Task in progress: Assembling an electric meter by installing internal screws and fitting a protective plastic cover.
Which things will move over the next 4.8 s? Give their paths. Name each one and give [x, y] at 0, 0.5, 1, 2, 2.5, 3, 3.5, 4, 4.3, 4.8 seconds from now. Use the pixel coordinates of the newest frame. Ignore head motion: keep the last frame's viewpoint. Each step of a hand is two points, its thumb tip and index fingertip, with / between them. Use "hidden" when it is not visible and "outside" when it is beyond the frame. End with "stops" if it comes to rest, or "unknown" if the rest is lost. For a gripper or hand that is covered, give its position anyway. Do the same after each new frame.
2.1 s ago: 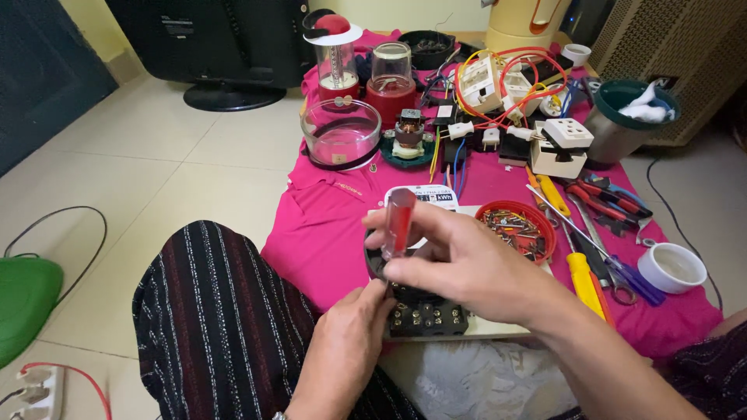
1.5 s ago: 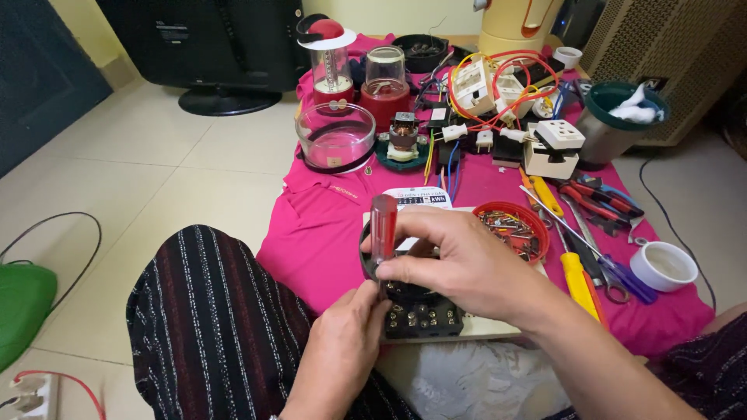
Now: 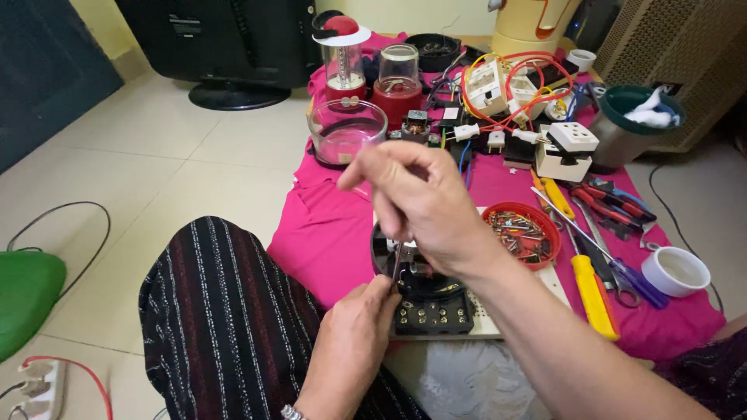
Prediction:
red-handled screwdriver: [403, 243] [403, 228] [392, 231] [401, 255] [406, 256] [418, 185] [561, 241] [544, 249] [540, 248] [511, 256]
left hand: [393, 305]/[386, 301] [393, 305]/[386, 304] [388, 303]/[383, 298] [381, 310]/[382, 293] [383, 311]/[374, 311] [382, 308]/[374, 306] stops
right hand: [366, 158]/[344, 189] [363, 172]/[328, 182] [357, 195]/[324, 182] [379, 151]/[369, 196] [393, 159]/[385, 199] [379, 161]/[368, 196] [640, 115]/[613, 161] [614, 137]/[582, 178] [606, 140]/[576, 179] [526, 155]/[514, 197]

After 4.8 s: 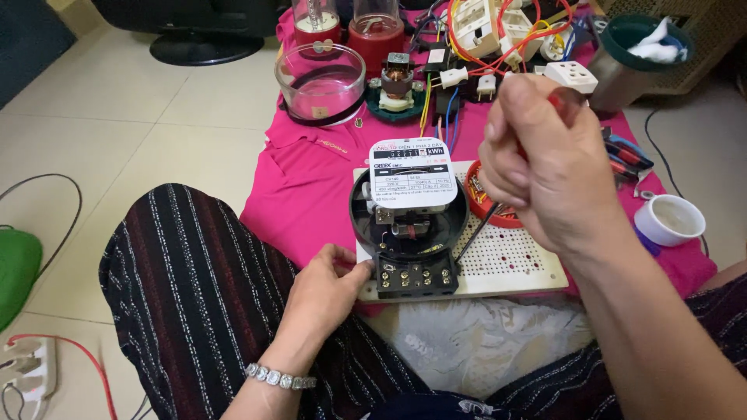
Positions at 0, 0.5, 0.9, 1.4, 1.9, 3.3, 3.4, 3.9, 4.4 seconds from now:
red-handled screwdriver: [493, 210] [491, 165] [477, 149] [485, 153] [475, 144] [487, 171] [487, 167] [483, 168] [497, 167]
left hand: [365, 268]/[351, 269] [364, 270]/[351, 270] [370, 263]/[361, 267] [465, 244]/[460, 238] [468, 243]/[466, 236] [469, 245]/[472, 226] [470, 242]/[474, 224] [468, 245]/[474, 227] [473, 247]/[480, 225]
right hand: [512, 84]/[498, 139] [478, 100]/[471, 103] [470, 159]/[449, 115] [449, 179]/[475, 155] [454, 169]/[471, 137] [468, 210]/[471, 184] [485, 195]/[457, 155] [494, 184]/[463, 160] [486, 203]/[474, 171]

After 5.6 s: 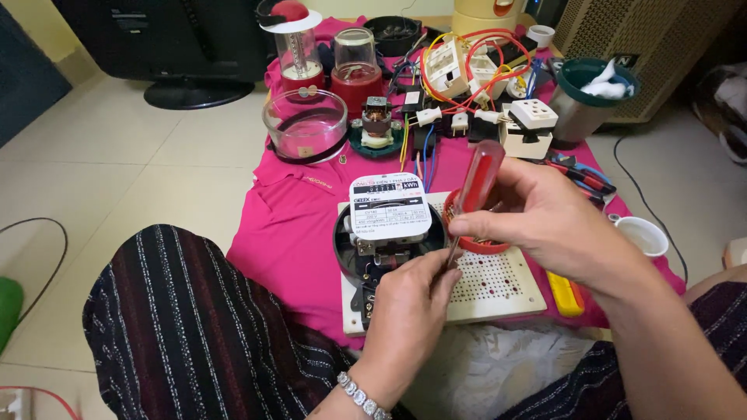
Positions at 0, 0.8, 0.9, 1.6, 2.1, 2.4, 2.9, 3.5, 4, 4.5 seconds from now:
red-handled screwdriver: [469, 202] [459, 206] [459, 205] [461, 200] [459, 217] [449, 231] [449, 227] [453, 219] [442, 228] [459, 174]
right hand: [462, 232]/[451, 201] [455, 236]/[447, 209] [453, 237]/[448, 210] [448, 222]/[438, 205] [428, 148]/[440, 192] [435, 116]/[441, 180] [422, 144]/[426, 199] [432, 177]/[401, 162] [395, 188]/[381, 174] [414, 133]/[395, 163]

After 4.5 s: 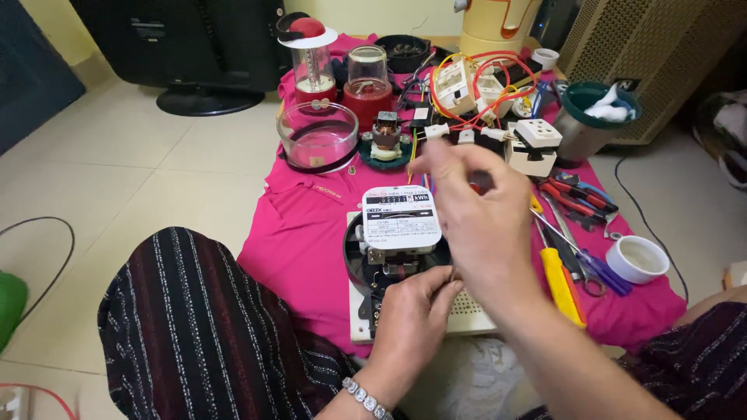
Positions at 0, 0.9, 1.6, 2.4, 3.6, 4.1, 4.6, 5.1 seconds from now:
red-handled screwdriver: [476, 189] [475, 227] [462, 225] [483, 188] [466, 191] [454, 235] [470, 230] [463, 184]
right hand: [435, 148]/[415, 176] [446, 187]/[404, 178] [428, 167]/[399, 194] [438, 152]/[421, 151] [420, 164]/[403, 185] [403, 180]/[375, 183] [443, 206]/[410, 172] [422, 159]/[403, 170]

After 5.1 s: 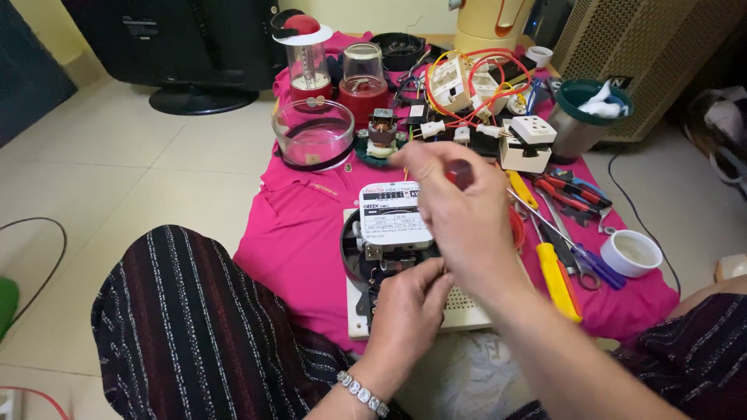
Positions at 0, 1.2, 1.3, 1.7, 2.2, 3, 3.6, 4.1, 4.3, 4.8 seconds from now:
red-handled screwdriver: [456, 178] [439, 235] [446, 226] [499, 169] [469, 213] [455, 255] [475, 179] [473, 173] [455, 224] [458, 250]
left hand: [446, 283]/[451, 278] [447, 287]/[459, 276] [449, 285]/[462, 274] [459, 285]/[459, 257] [454, 284]/[461, 266] [452, 283]/[457, 268] [453, 285]/[455, 276] [455, 285]/[463, 264] stops
right hand: [415, 153]/[396, 165] [387, 184]/[372, 187] [405, 204]/[374, 168] [466, 128]/[439, 143] [443, 148]/[408, 170] [446, 129]/[417, 158] [435, 139]/[408, 170] [430, 152]/[403, 163] [416, 176]/[392, 150] [454, 135]/[429, 139]

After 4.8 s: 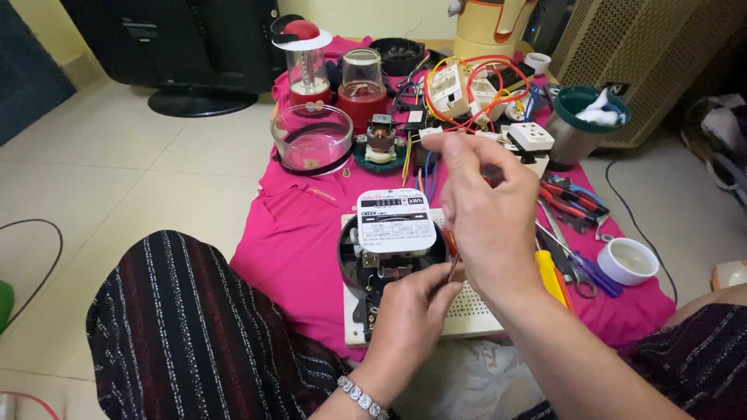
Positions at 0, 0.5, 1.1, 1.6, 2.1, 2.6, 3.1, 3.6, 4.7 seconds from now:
red-handled screwdriver: [456, 257] [460, 223] [449, 229] [451, 230] [453, 232] [455, 232] [445, 231] [447, 243] [484, 182]
left hand: [453, 291]/[459, 270] [454, 289]/[466, 276] [457, 286]/[464, 273] [459, 285]/[471, 276] [455, 285]/[469, 272] [452, 290]/[467, 272] [451, 285]/[466, 267] [454, 286]/[461, 262] [461, 281]/[459, 253]
right hand: [452, 143]/[427, 147] [432, 182]/[407, 215] [408, 178]/[374, 194] [410, 186]/[374, 184] [419, 203]/[374, 163] [415, 205]/[386, 156] [400, 185]/[377, 158] [423, 148]/[404, 175] [444, 150]/[417, 157]

